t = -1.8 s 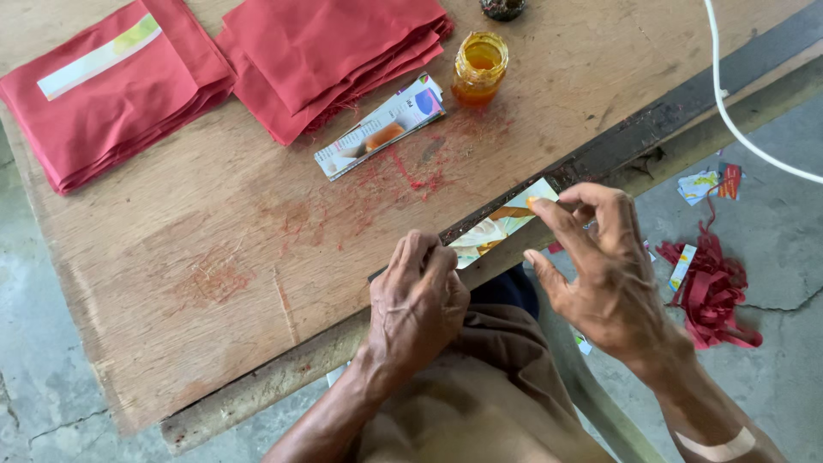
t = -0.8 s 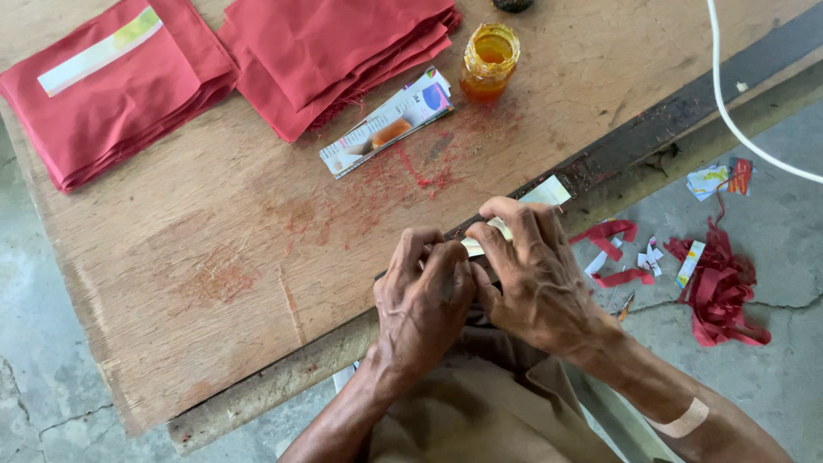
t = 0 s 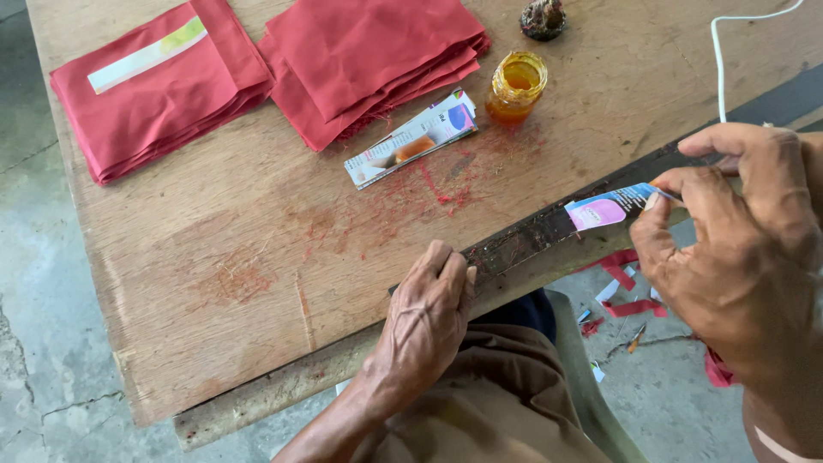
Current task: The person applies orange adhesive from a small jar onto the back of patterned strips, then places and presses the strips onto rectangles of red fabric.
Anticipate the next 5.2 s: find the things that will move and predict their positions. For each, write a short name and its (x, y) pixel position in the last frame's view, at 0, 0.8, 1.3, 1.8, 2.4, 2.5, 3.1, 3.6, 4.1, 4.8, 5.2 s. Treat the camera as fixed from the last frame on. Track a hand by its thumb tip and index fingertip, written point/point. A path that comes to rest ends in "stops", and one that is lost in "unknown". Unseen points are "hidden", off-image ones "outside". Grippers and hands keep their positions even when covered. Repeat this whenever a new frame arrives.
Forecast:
blue and pink printed paper strip: (625, 202) (557, 231) (530, 231) (525, 225) (489, 229) (481, 230) (467, 227) (456, 227) (460, 224) (447, 234) (432, 238)
red fabric rectangle: (373, 41) (373, 41) (367, 34) (370, 17) (314, 232) (303, 247) (284, 269) (284, 269) (290, 267) (280, 277) (282, 279)
left hand: (474, 273)/(457, 278) (391, 178)/(382, 191) (319, 62)/(285, 76) (294, 13)/outside (250, 254)/(194, 229) (240, 275)/(185, 254) (204, 316)/(145, 308) (281, 296)/(275, 302) (282, 305)/(202, 260) (347, 290)/(292, 235) (317, 306)/(361, 253)
right hand: (660, 198)/(676, 190) (555, 235)/(573, 216) (533, 238)/(545, 220) (535, 229)/(543, 213) (504, 224)/(517, 207) (497, 225)/(510, 204) (488, 226)/(503, 213) (481, 225)/(495, 208) (487, 218)/(502, 204) (476, 227)/(489, 213) (492, 199)/(491, 182)

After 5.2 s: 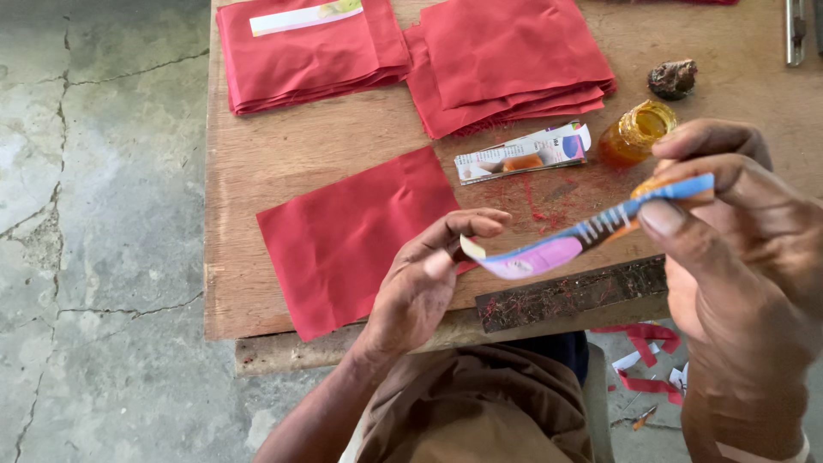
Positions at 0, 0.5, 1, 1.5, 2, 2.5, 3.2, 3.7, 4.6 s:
blue and pink printed paper strip: (585, 235) (416, 180) (347, 209) (347, 206) (345, 207) (351, 204) stops
left hand: (443, 266)/(488, 234) (327, 225)/(319, 229) (301, 242)/(291, 244) (304, 242)/(295, 247) (304, 244)/(283, 237) (218, 238)/(168, 206) (232, 229)/(170, 209) (316, 228)/(230, 188) (394, 236)/(349, 188)
right hand: (658, 216)/(663, 201) (494, 161)/(495, 153) (396, 191)/(408, 184) (394, 185)/(407, 177) (392, 183)/(405, 171) (481, 126)/(476, 84) (491, 156)/(486, 105) (319, 265)/(317, 193) (422, 223)/(411, 170)

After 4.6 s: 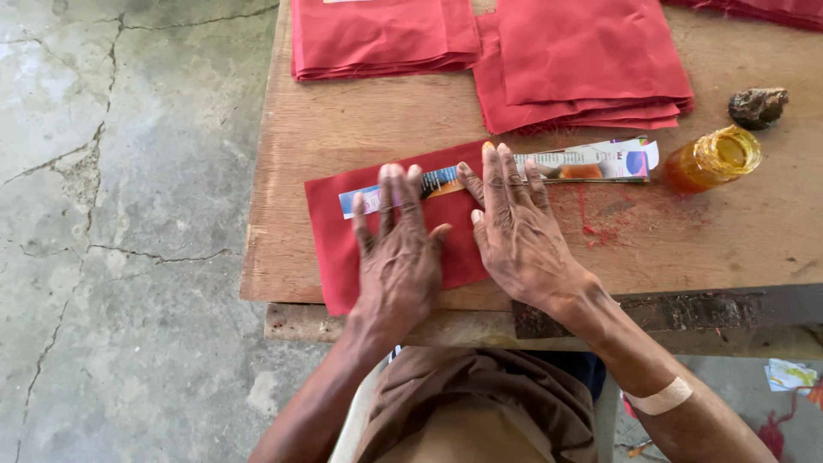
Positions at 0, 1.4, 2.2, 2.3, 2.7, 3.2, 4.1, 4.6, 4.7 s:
blue and pink printed paper strip: (406, 189) (408, 191) (442, 183) (427, 189) (442, 176) (464, 156) (480, 153) (572, 113) (576, 100)
red fabric rectangle: (414, 228) (414, 228) (436, 254) (421, 253) (449, 225) (444, 170) (516, 199) (592, 147) (580, 131)
left hand: (441, 226)/(404, 170) (352, 237)/(302, 189) (381, 199)/(302, 115) (381, 204)/(242, 87) (444, 184)/(361, 18) (395, 132)/(267, 1) (526, 176)/outside (452, 152)/(445, 82) (435, 130)/(434, 97)
right hand: (474, 217)/(472, 160) (428, 221)/(432, 155) (413, 224)/(385, 88) (406, 216)/(382, 66) (434, 209)/(426, 48) (473, 195)/(513, 16) (514, 154)/(596, 8) (705, 101)/outside (698, 103)/outside

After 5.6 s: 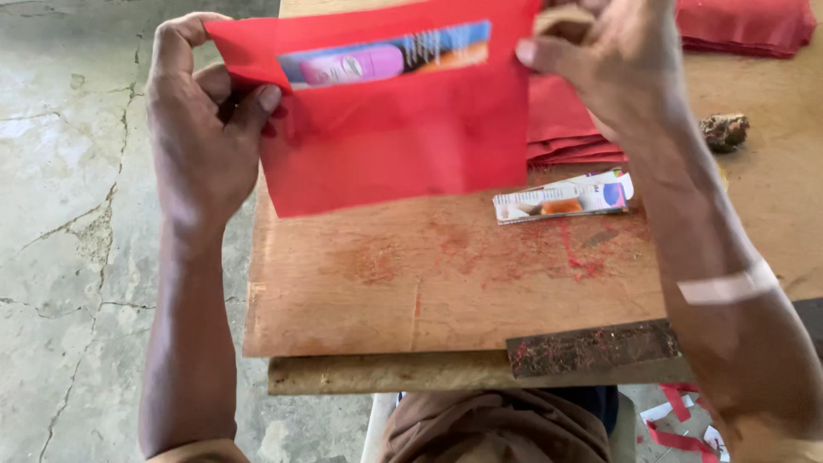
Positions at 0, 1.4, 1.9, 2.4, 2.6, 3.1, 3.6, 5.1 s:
red fabric rectangle: (392, 109) (382, 72) stops
left hand: (272, 79)/(232, 28) (498, 54)/outside outside outside/(578, 11) (612, 3)/(604, 30) outside/(632, 25) (616, 74)/(617, 25) (612, 47)/(575, 82)
right hand: (526, 32)/outside outside/(509, 5) (657, 53)/(579, 6) (736, 54)/(616, 26) (781, 53)/outside (796, 86)/(688, 32) (790, 93)/(693, 48) (778, 113)/(798, 57)

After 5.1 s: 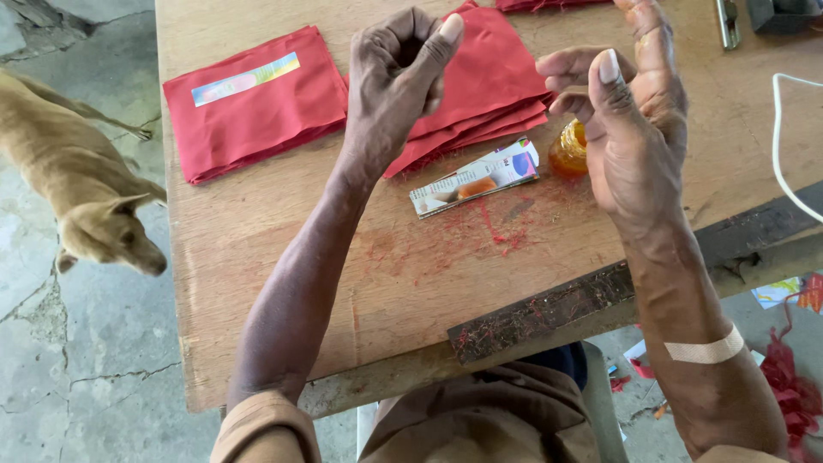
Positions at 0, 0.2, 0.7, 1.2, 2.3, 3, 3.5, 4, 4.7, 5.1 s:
white paper strip with orange and purple print: (473, 179) (473, 179) (473, 179) (473, 179) (473, 179) (473, 167) (473, 134) (493, 112) (513, 132) (522, 129)
left hand: (453, 30)/(432, 70) (447, 22)/(413, 79) (495, 137)/(526, 118) (484, 156)/(532, 116) (495, 93)/(494, 106) (458, 182)/(445, 168) (449, 151)/(442, 149) (497, 174)/(485, 135) (491, 216)/(507, 145) (508, 206)/(508, 146)
right hand: (604, 64)/(620, 2) (602, 67)/(628, 3) (517, 113)/(563, 11) (538, 118)/(574, 41) (643, 95)/outside (666, 57)/outside (634, 116)/(648, 47) (520, 181)/(576, 85) (500, 199)/(533, 128) (524, 202)/(564, 154)

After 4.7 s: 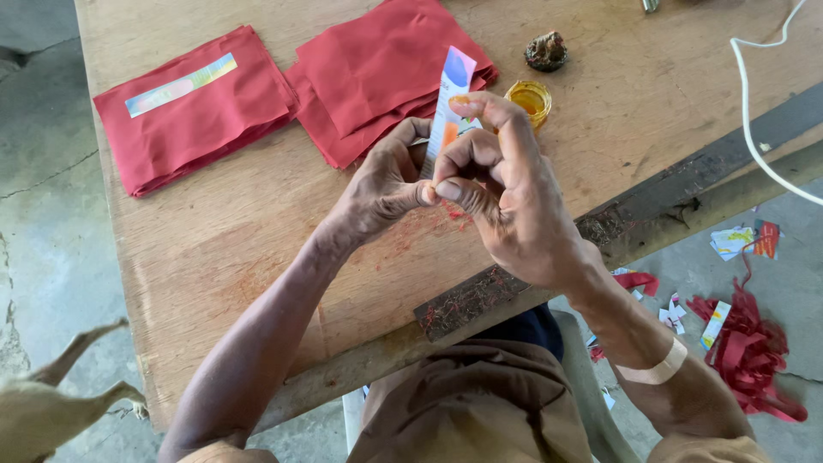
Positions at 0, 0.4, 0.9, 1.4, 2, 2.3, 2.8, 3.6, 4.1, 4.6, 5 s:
white paper strip with orange and purple print: (446, 116) (454, 112) (435, 113) (433, 139) (440, 166) (455, 180) (534, 262) stops
left hand: (433, 197)/(450, 131) (448, 186)/(451, 132) (424, 138)/(443, 129) (417, 177)/(407, 149) (421, 189)/(424, 170) (438, 198)/(443, 177) (519, 275)/(521, 256) (520, 284)/(519, 263) (484, 266)/(493, 249) (466, 328)/(459, 253) (463, 324)/(456, 258)
right hand: (440, 181)/(458, 108) (461, 180)/(488, 128) (537, 173)/(513, 131) (545, 153)/(537, 90) (549, 149)/(533, 103) (563, 142)/(547, 115) (591, 280)/(630, 175) (575, 331)/(593, 240) (536, 355)/(523, 272) (569, 323)/(597, 247) (582, 308)/(596, 226)

